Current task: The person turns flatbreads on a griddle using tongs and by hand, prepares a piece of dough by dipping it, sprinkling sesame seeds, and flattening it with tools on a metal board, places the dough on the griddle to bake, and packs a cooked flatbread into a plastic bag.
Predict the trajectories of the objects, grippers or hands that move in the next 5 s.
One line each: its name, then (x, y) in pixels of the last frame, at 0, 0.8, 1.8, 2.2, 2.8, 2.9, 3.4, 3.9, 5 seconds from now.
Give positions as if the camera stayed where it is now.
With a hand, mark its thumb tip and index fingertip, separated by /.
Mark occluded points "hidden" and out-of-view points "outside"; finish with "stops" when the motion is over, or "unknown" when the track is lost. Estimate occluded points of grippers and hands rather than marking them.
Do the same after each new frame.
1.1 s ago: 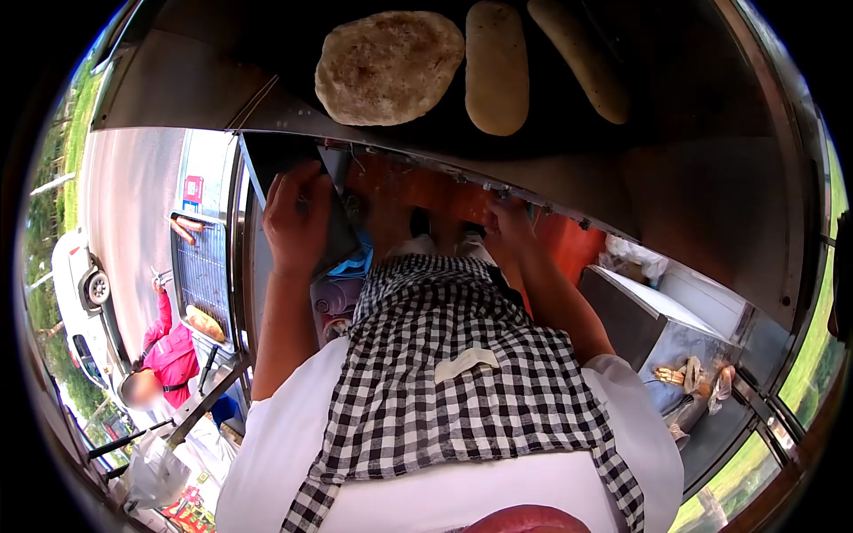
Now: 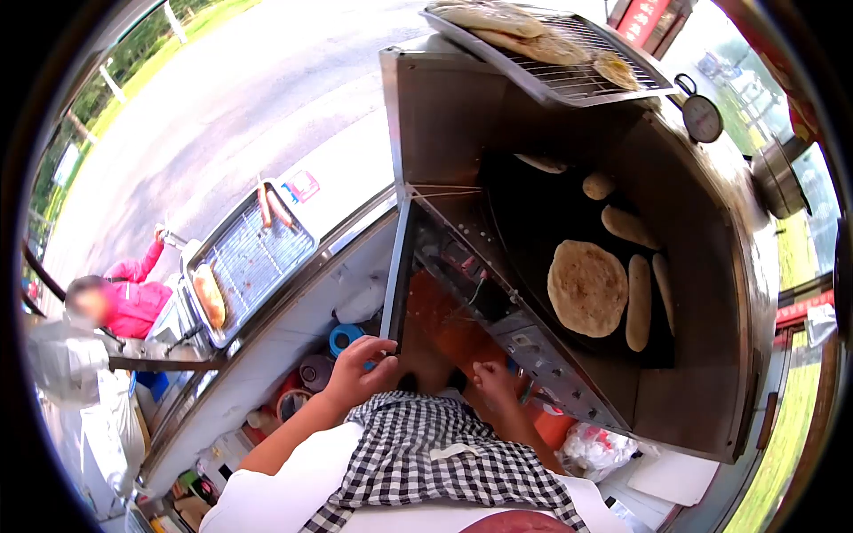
clear plastic bag: hidden hidden (110, 383) (196, 454) (236, 484) (227, 477) (233, 412) (264, 393) (603, 63)
left hand: (395, 362)/(394, 345) (371, 446)/(369, 454) (135, 417)/(139, 415) (201, 490)/(196, 478) (211, 502)/(205, 495) (202, 492)/(197, 488) (206, 415)/(212, 416) (243, 397)/(220, 362) (513, 229)/(527, 246)
right hand: (477, 365)/(480, 371) (426, 422)/(433, 422) (305, 421)/(306, 409) (153, 406)/(151, 386) (214, 449)/(225, 446) (217, 447)/(226, 441) (242, 399)/(255, 401) (294, 384)/(292, 363) (687, 42)/outside

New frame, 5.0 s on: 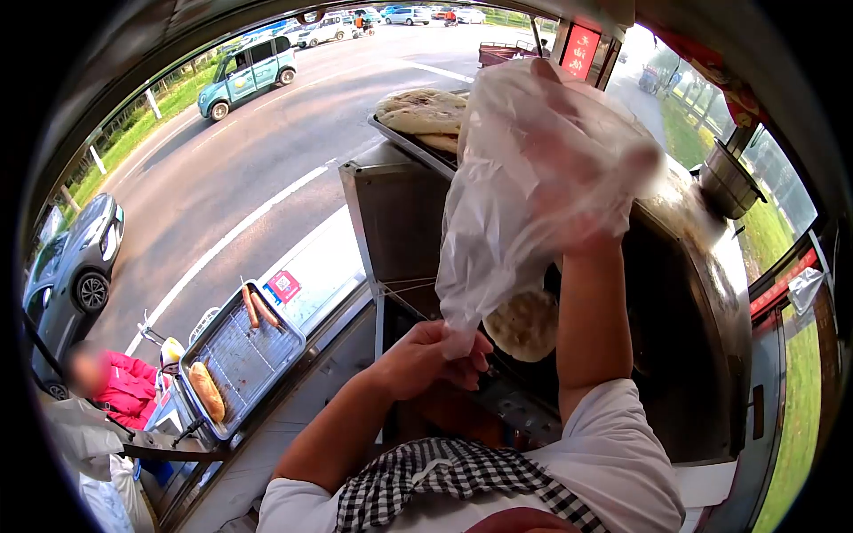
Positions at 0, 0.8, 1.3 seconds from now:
clear plastic bag: (526, 180) (518, 151) (545, 142)
large browned flatbread: (443, 141) (454, 144) (471, 136)
left hand: (467, 340)/(483, 349) (405, 288)/(425, 293) (395, 281)/(415, 286)
right hand: (605, 133)/(533, 104) (492, 132)/(503, 128) (526, 97)/(524, 108)

